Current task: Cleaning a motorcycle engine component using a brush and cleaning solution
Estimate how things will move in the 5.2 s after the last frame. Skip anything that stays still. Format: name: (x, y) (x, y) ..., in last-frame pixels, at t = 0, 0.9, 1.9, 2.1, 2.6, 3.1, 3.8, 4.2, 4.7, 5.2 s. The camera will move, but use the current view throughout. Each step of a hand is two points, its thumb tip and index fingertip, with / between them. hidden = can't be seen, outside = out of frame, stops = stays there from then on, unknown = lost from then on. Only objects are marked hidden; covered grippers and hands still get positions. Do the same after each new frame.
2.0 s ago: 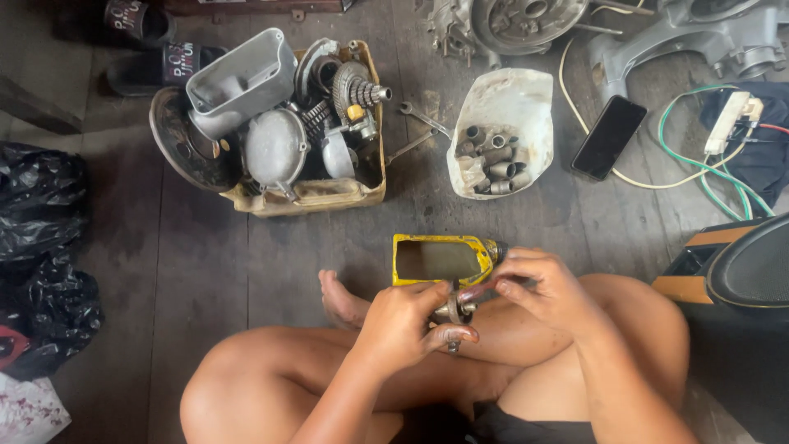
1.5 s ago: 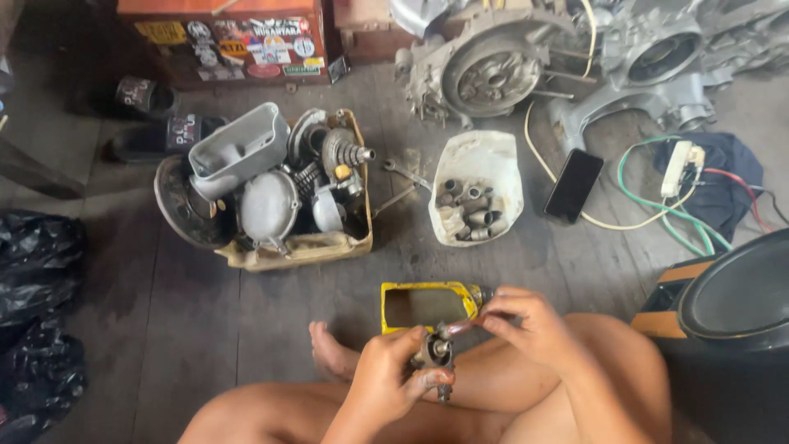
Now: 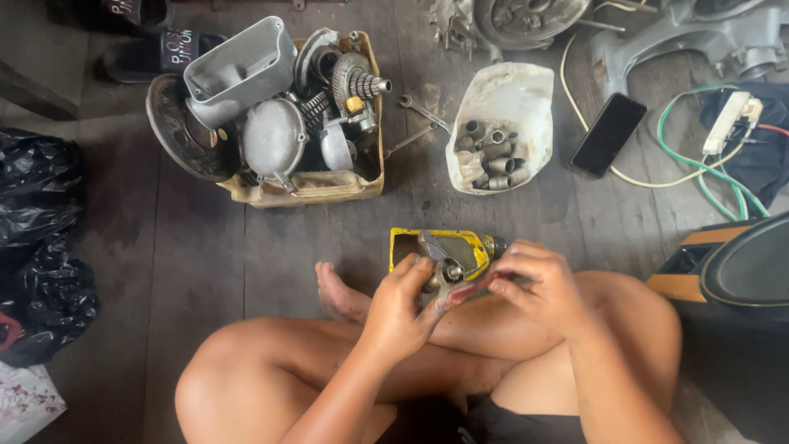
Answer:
metal kickstart shaft with sector gear: (443, 271) (438, 272) (449, 250) (405, 257) (396, 263) (405, 268) (413, 261) (414, 264) (422, 279) (424, 284)
red toothbrush: (478, 287) (490, 252) (509, 255) (435, 285) (458, 264) (450, 279) (442, 273) (441, 280) (467, 247) (471, 243)
left hand: (462, 300)/(441, 277) (450, 297)/(435, 276) (426, 259)/(418, 232) (380, 248)/(411, 240) (363, 239)/(399, 249) (364, 237)/(410, 255) (355, 236)/(412, 251) (360, 239)/(422, 242) (387, 242)/(444, 239) (389, 243)/(431, 241)
right hand: (492, 280)/(493, 278) (497, 260)/(500, 263) (465, 270)/(463, 275) (422, 302)/(432, 284) (471, 263)/(473, 267) (461, 275)/(467, 281) (455, 268)/(461, 275) (459, 273)/(465, 275) (483, 256)/(484, 263) (486, 254)/(488, 258)

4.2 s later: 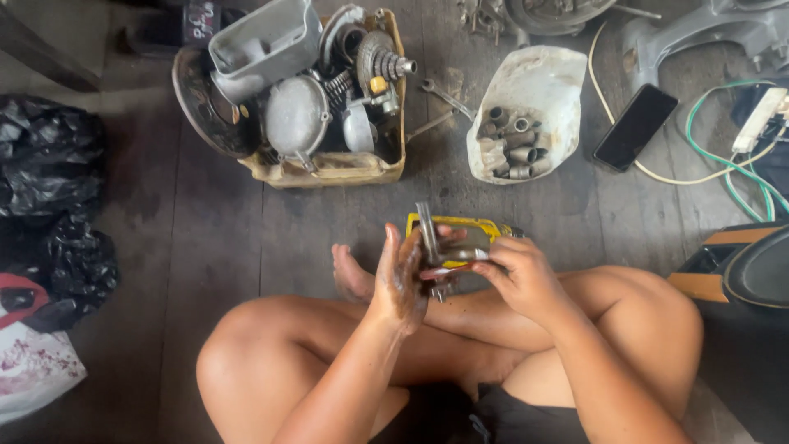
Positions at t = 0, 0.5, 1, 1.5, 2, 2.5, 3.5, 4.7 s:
metal kickstart shaft with sector gear: (434, 253) (442, 268) (442, 273) (439, 280) (440, 279) (445, 283) (459, 296) (444, 255)
red toothbrush: (459, 270) (487, 239) (492, 234) (492, 245) (497, 242) (502, 235) (516, 220) (502, 247)
left hand: (382, 224)/(443, 231) (409, 229)/(466, 229) (410, 230)/(450, 230) (412, 240)/(457, 241) (414, 238)/(452, 242) (415, 244)/(461, 243) (404, 280)/(487, 259) (473, 299)/(445, 236)
right hand: (478, 264)/(484, 266) (503, 248)/(504, 255) (507, 246)/(508, 251) (506, 259)/(505, 263) (511, 259)/(511, 262) (515, 243)/(514, 248) (519, 238)/(521, 227) (512, 256)/(519, 253)

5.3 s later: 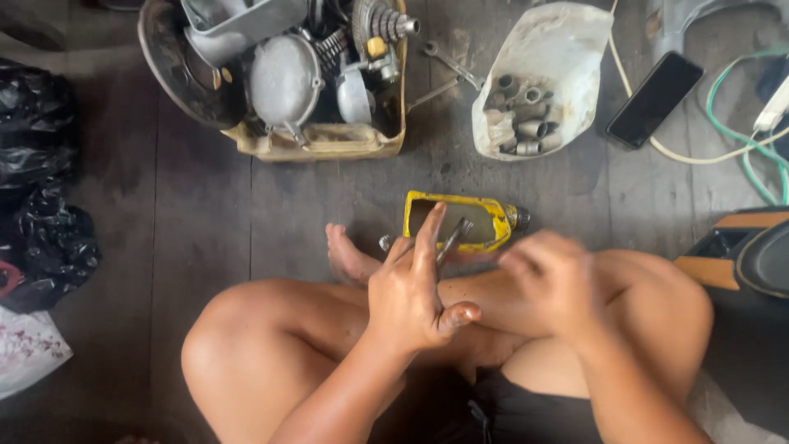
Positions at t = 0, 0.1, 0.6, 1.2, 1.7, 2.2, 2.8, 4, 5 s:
metal kickstart shaft with sector gear: (445, 252) (447, 255) (446, 262) (449, 274) (447, 282) (443, 286) (451, 285) stops
red toothbrush: (483, 258) (474, 274) (466, 276) (475, 278) (485, 268) (501, 235) (502, 232) (493, 252) (493, 240)
left hand: (484, 323)/(435, 208) (480, 323)/(439, 208) (422, 265)/(455, 234) (424, 253)/(458, 235) (416, 258)/(459, 241) (431, 262)/(466, 247) (423, 268)/(476, 243) (432, 265)/(465, 243) (434, 264)/(459, 240)
right hand: (498, 268)/(503, 269) (499, 265)/(503, 267) (487, 259)/(495, 268) (499, 266)/(496, 268) (493, 267)/(482, 268) (513, 248)/(515, 253) (516, 248)/(517, 247) (508, 259)/(512, 268) (509, 254)/(508, 257)

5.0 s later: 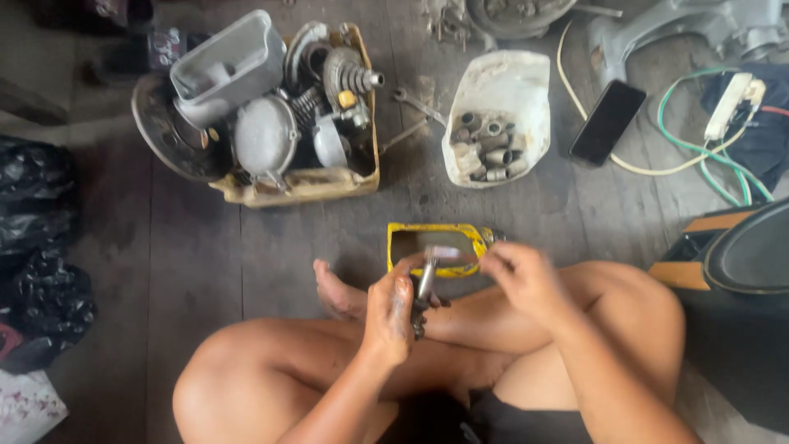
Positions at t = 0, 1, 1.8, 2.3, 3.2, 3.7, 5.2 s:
red toothbrush: (466, 257) (462, 268) (457, 265) (459, 259) (459, 277) (465, 268) (467, 271)
left hand: (405, 277)/(432, 257) (433, 289)/(432, 268) (420, 280)/(435, 269) (410, 276)/(431, 268) (428, 287)/(429, 262) (407, 280)/(429, 260) (379, 262)/(430, 259)
right hand: (481, 268)/(481, 271) (474, 277)/(477, 281) (470, 276)/(471, 283) (466, 274)/(466, 282) (472, 273)/(474, 275) (481, 269)/(482, 268) (485, 269)/(484, 270)

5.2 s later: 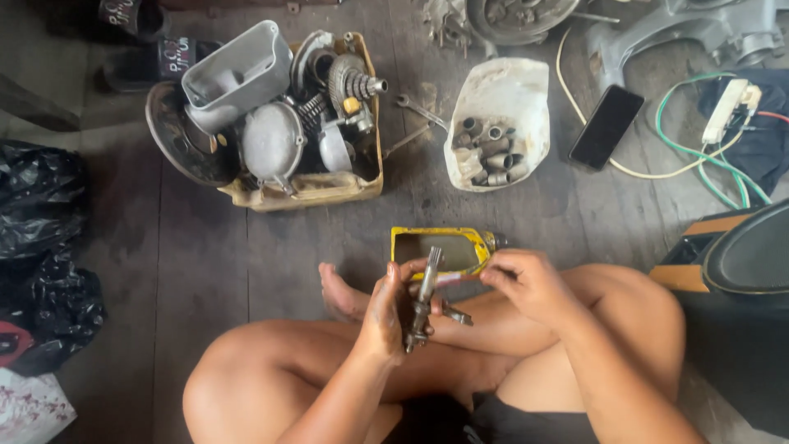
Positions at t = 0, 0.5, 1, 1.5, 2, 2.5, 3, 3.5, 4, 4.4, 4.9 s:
metal kickstart shaft with sector gear: (424, 301) (425, 303) (428, 294) (430, 280) (435, 274) (435, 281) (433, 283) (429, 286) stops
red toothbrush: (471, 276) (476, 266) (476, 265) (464, 292) (464, 282) (477, 252) (471, 264) (468, 260) (458, 274) (466, 263) (465, 263)
left hand: (386, 265)/(435, 263) (390, 270)/(435, 263) (416, 282)/(434, 264) (435, 293)/(431, 257) (433, 289)/(432, 252) (434, 291)/(435, 253) (434, 292)/(436, 252) (418, 283)/(435, 269) stops

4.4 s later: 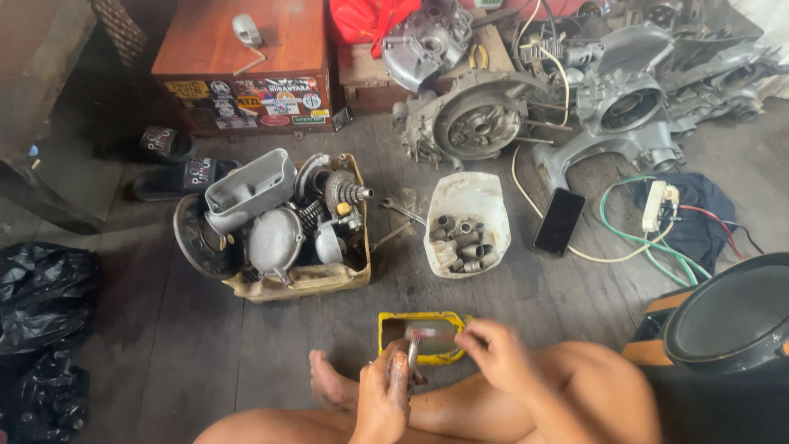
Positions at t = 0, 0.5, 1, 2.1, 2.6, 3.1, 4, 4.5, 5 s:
red toothbrush: (446, 337) (446, 337) (438, 348) (442, 343) (445, 334) (434, 364) (431, 364) (435, 352) (432, 342)
right hand: (458, 342)/(462, 344) (459, 340)/(461, 340) (453, 345)/(457, 346) (454, 343)/(458, 346) (457, 340)/(461, 345) (452, 359)/(458, 364) (442, 361)/(455, 367) (446, 353)/(456, 359) (444, 347)/(454, 354)

